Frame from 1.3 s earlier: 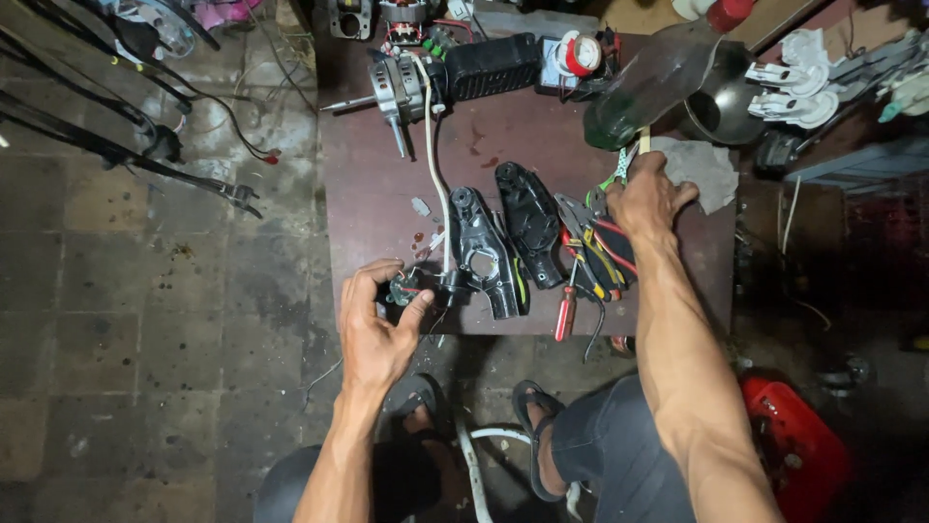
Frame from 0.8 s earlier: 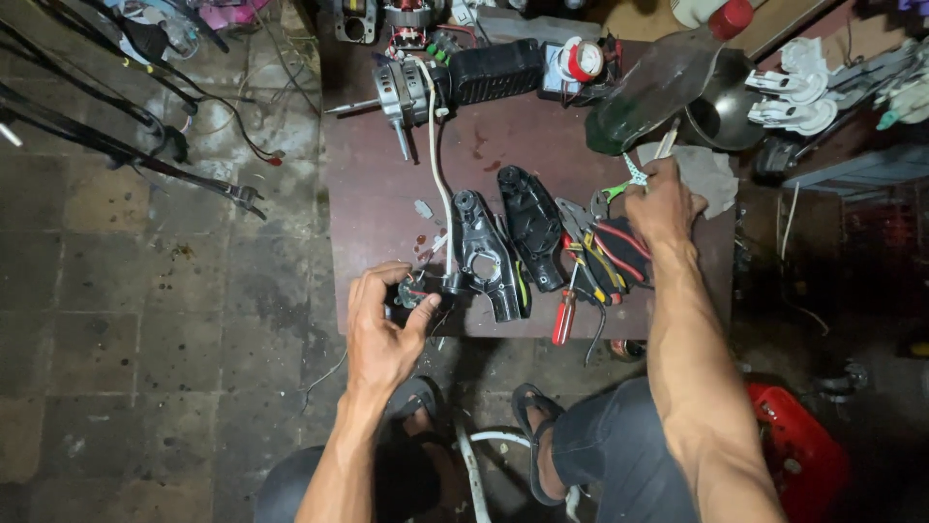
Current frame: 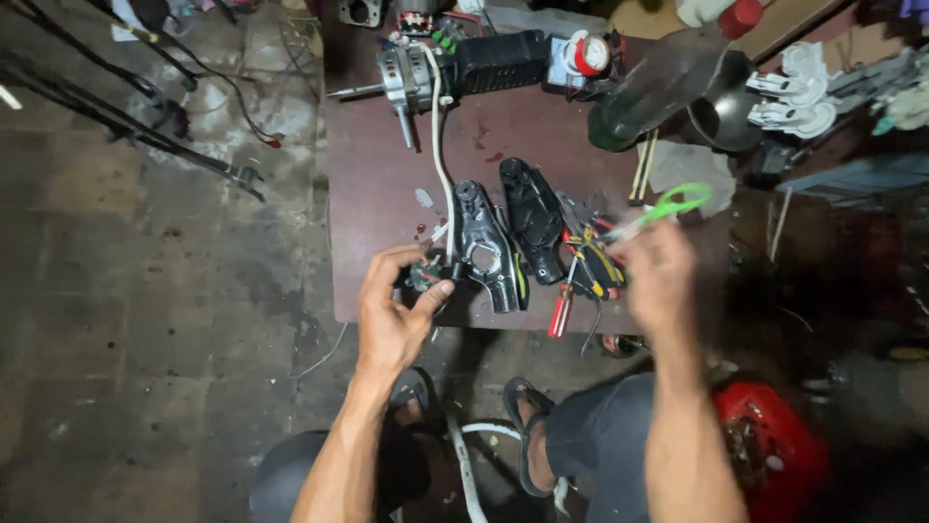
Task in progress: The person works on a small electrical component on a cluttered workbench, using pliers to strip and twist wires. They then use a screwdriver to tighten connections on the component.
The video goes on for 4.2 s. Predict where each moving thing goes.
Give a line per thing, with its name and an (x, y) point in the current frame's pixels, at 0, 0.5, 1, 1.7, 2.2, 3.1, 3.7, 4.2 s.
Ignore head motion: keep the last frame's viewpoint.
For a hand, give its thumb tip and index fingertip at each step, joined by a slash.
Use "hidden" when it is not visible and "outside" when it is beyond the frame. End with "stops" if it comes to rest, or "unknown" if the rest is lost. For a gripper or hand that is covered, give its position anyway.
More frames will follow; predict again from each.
small dark electrical component: (427, 273) (416, 270) (422, 270) (418, 277) (454, 305) (452, 284) stops
green-handled scissors: (662, 209) (631, 202) (615, 202) stops
thin metal pin with looped end: hidden hidden hidden hidden (516, 254) (539, 260) (539, 262) (536, 271)
left hand: (451, 284)/(423, 257) (440, 283)/(415, 254) (450, 284)/(426, 252) (446, 285)/(434, 259) (479, 328)/(473, 289) (475, 295)/(469, 259) (475, 298)/(470, 264) (472, 296)/(469, 269)
right hand: (613, 240)/(619, 242) (611, 232)/(618, 218) (672, 252)/(663, 237) (741, 282)/(731, 264) (524, 251)/(525, 237) (483, 271)/(490, 265) (481, 273)/(490, 267) (480, 279)/(487, 277)

